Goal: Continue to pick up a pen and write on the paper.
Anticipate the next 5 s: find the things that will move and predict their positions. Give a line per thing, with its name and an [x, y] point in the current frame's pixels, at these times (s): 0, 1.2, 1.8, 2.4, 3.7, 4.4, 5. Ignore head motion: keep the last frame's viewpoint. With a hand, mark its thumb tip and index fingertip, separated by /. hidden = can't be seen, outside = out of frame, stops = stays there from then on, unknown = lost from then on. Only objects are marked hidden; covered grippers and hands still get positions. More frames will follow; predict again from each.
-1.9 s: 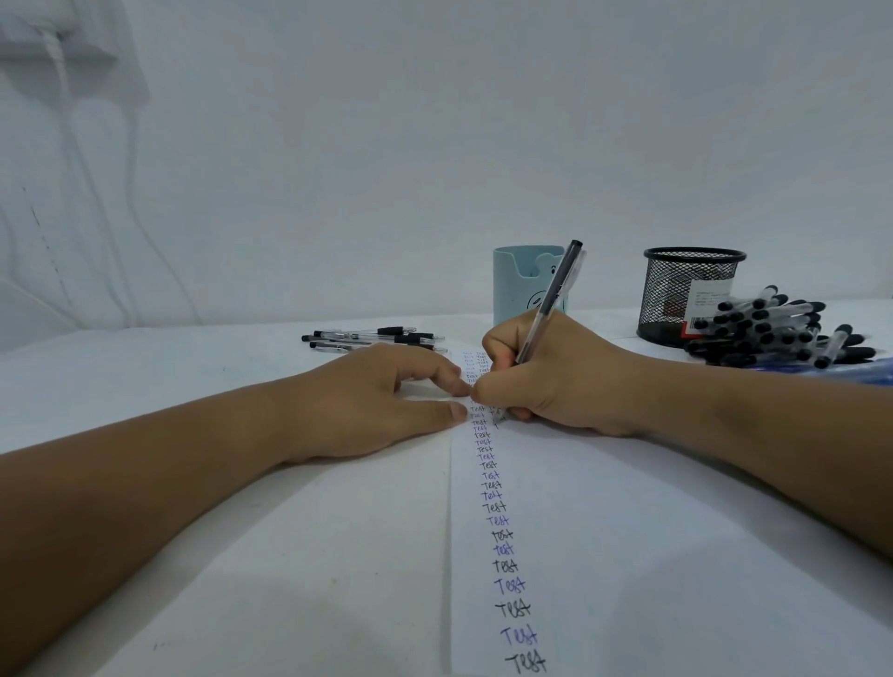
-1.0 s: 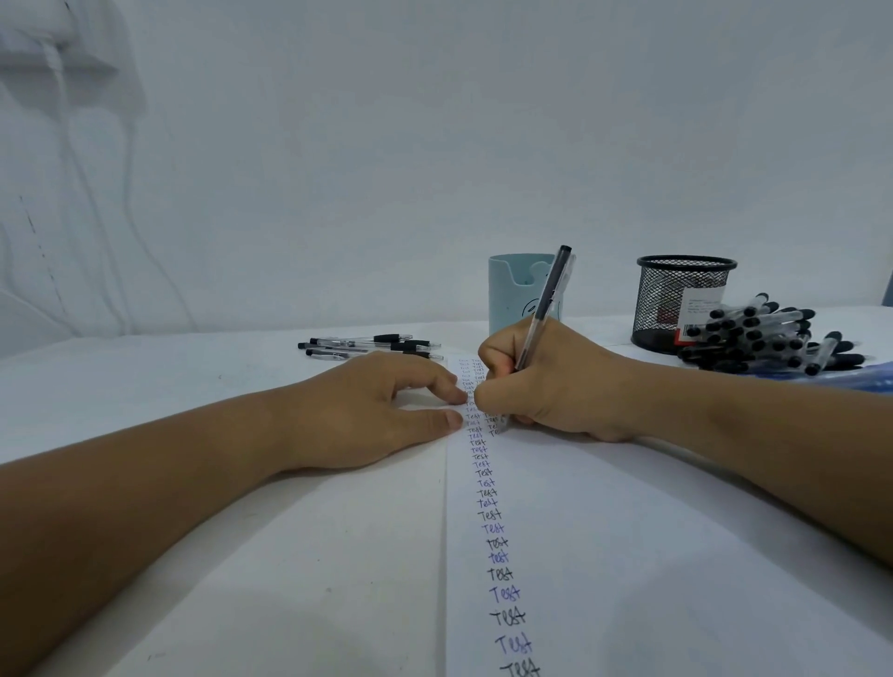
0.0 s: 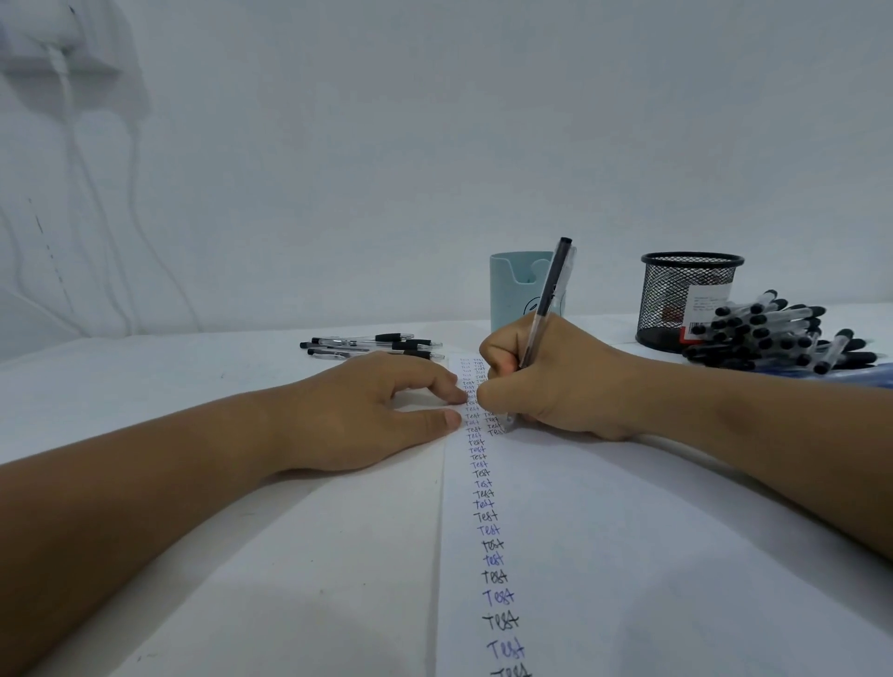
clear pen with black grip: [539, 327] [564, 298] [532, 297] [726, 273] hidden hidden hidden
clear pen with black grip: hidden hidden hidden hidden [362, 358] [438, 347] [460, 324]
left hand: [458, 415]/[463, 411] [457, 410]/[469, 397] [457, 390]/[470, 390] [418, 391]/[472, 378] [355, 354]/[367, 335] [419, 341]/[421, 343] [385, 291]/[442, 308]
right hand: [490, 394]/[529, 377] [526, 260]/[522, 289] [514, 284]/[514, 319] [705, 278]/[673, 277] [482, 381]/[455, 396] [502, 360]/[479, 352] [515, 321]/[484, 325]

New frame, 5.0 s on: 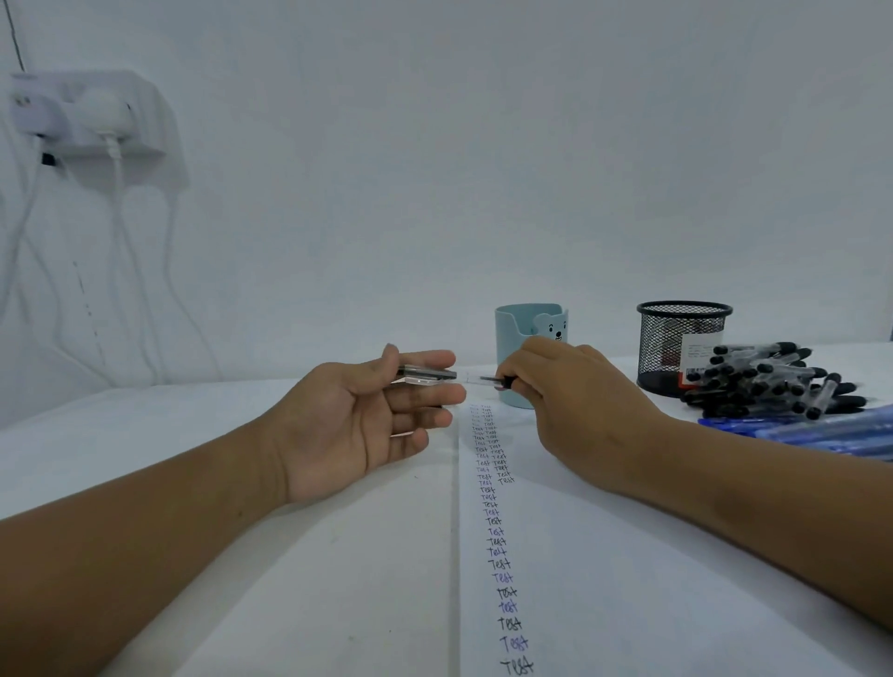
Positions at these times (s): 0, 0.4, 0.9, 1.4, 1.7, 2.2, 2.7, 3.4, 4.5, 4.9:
clear pen with black grip: [470, 378] [474, 381] [539, 341] [556, 376] [543, 390] [540, 392] [541, 390] [544, 389] [566, 346] [521, 393]
left hand: [402, 351]/[454, 365] [407, 351]/[450, 365] [459, 450]/[475, 443] [473, 477]/[479, 467] stops
right hand: [521, 374]/[492, 377] [517, 378]/[491, 384] [509, 379]/[533, 393] [479, 440]/[530, 439] [482, 453]/[522, 452] [476, 457]/[523, 461] [495, 457]/[526, 456] [498, 452]/[533, 452] [508, 335]/[535, 388] [505, 384]/[507, 399]

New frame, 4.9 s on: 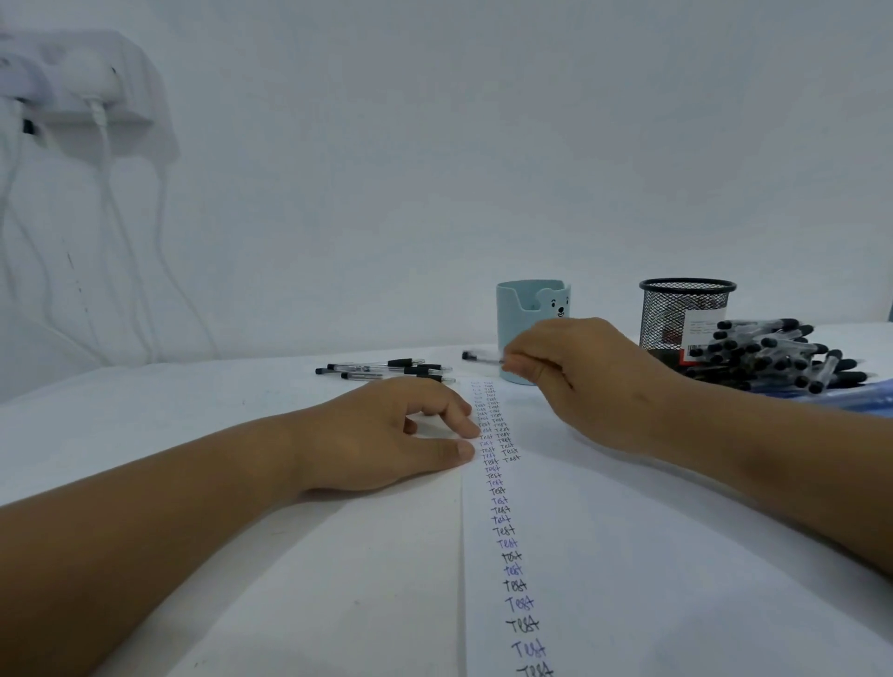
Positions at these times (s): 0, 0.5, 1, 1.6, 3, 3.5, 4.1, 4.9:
clear pen with black grip: [523, 367] [526, 373] [633, 270] [775, 322] hidden hidden hidden hidden
clear pen with black grip: [395, 375] [395, 375] [395, 375] hidden [388, 386] [442, 362] [472, 350] [490, 331]
left hand: [470, 447]/[480, 438] [467, 420]/[476, 426] [488, 415]/[503, 407] [477, 427]/[501, 412] [369, 382]/[377, 381] [409, 364]/[433, 357] [401, 305]/[461, 328] [382, 281]/[462, 334]
right hand: [508, 357]/[509, 373] [510, 380]/[491, 363] [634, 268]/[600, 257] [778, 306]/[727, 315] [499, 405]/[480, 408] [493, 380]/[478, 350] [501, 360]/[505, 376] [497, 351]/[503, 362]

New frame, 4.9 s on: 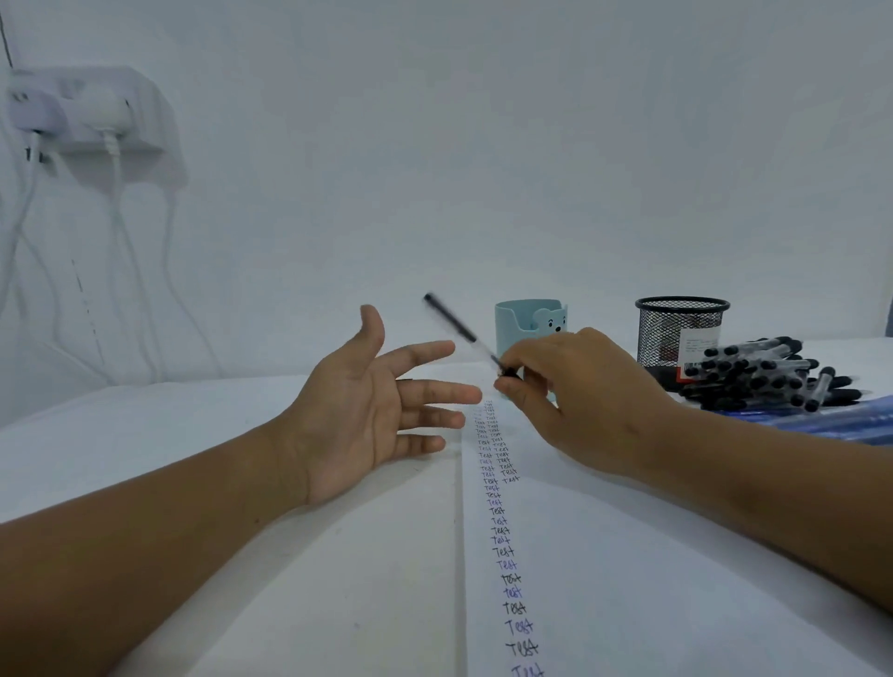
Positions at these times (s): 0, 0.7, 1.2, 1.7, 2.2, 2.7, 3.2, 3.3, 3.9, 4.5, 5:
clear pen with black grip: [488, 353] [566, 382] [551, 396] [557, 394] [557, 393] [556, 392] [575, 378] [587, 364] [549, 378] [656, 272] [784, 335]
left hand: [383, 306]/[461, 355] [490, 478]/[490, 452] [486, 480]/[490, 449] [482, 476]/[489, 452] [481, 476]/[489, 452] [479, 476]/[489, 453] [478, 476]/[486, 453] [477, 476]/[487, 454] [477, 476]/[485, 455] [473, 452]/[489, 421] [473, 454]/[498, 421]
right hand: [495, 372]/[502, 383] [494, 437]/[542, 431] [483, 444]/[533, 444] [486, 443]/[537, 441] [497, 440]/[543, 431] [501, 440]/[545, 429] [501, 415]/[546, 421] [511, 385]/[548, 408] [524, 338]/[515, 378] [639, 272]/[622, 250] [790, 312]/[734, 330]

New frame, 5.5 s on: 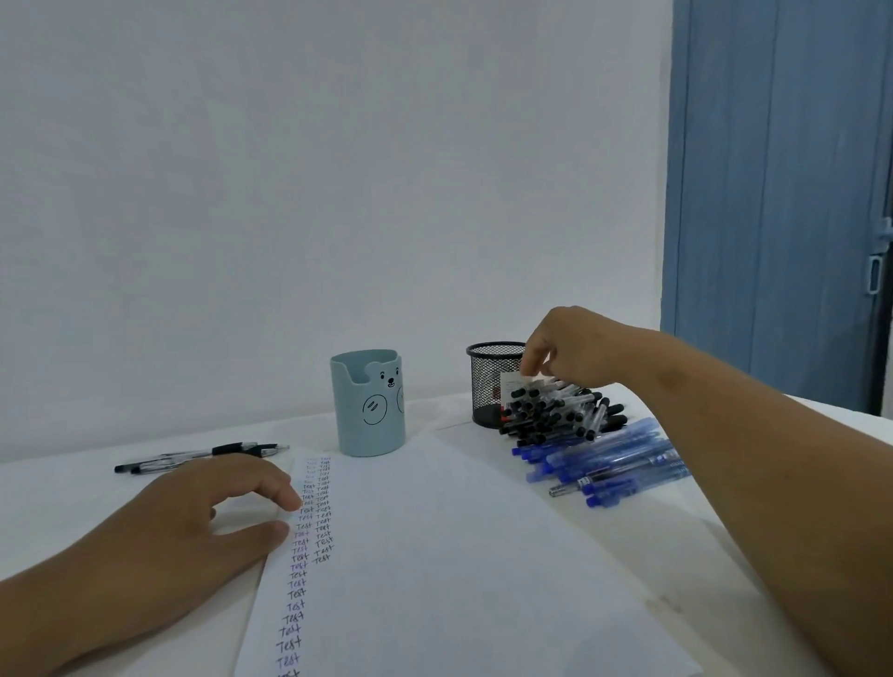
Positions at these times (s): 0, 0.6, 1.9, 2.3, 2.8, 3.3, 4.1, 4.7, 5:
clear pen with black grip: hidden hidden [250, 449] [301, 444] [300, 438] [386, 402] [351, 455] stops
left hand: [284, 524]/[307, 489] [227, 484]/[239, 461] [241, 448]/[249, 448] [265, 428]/[285, 439] [219, 424]/[282, 430] [306, 551]/[315, 518] [294, 560]/[311, 526] stops
right hand: [559, 359]/[523, 373] [322, 491]/[298, 507] [308, 452]/[293, 413] [347, 427]/[339, 445] [347, 429]/[324, 442] [332, 420]/[349, 445] [301, 537]/[336, 528] [302, 540]/[342, 531] [307, 536]/[343, 529]

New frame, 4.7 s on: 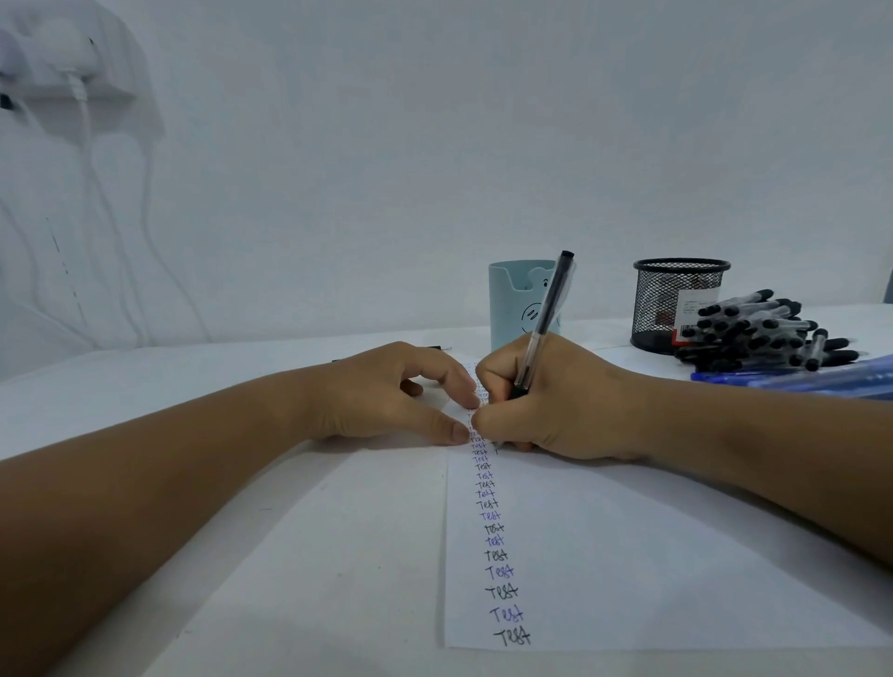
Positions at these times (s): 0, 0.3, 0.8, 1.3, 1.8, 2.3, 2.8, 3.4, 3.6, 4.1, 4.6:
clear pen with black grip: [533, 349] [535, 347] [537, 347] [540, 345] [567, 302] [554, 306] [547, 301] [557, 247] [646, 243] [764, 296] hidden
left hand: [472, 436]/[484, 413] [472, 437]/[482, 414] [472, 435]/[483, 414] [472, 436]/[483, 413] [467, 435]/[480, 415] [467, 435]/[480, 413] [472, 437]/[484, 412] [491, 378]/[474, 405] [507, 407]/[488, 394] [519, 406]/[514, 372] [510, 404]/[509, 378]
right hand: [480, 423]/[523, 419] [485, 420]/[525, 417] [487, 418]/[529, 415] [491, 414]/[531, 407] [491, 298]/[532, 359] [521, 280]/[531, 330] [521, 268]/[558, 344] [555, 259]/[556, 283] [644, 252]/[631, 248] [761, 297]/[723, 292] [720, 285]/[690, 293]

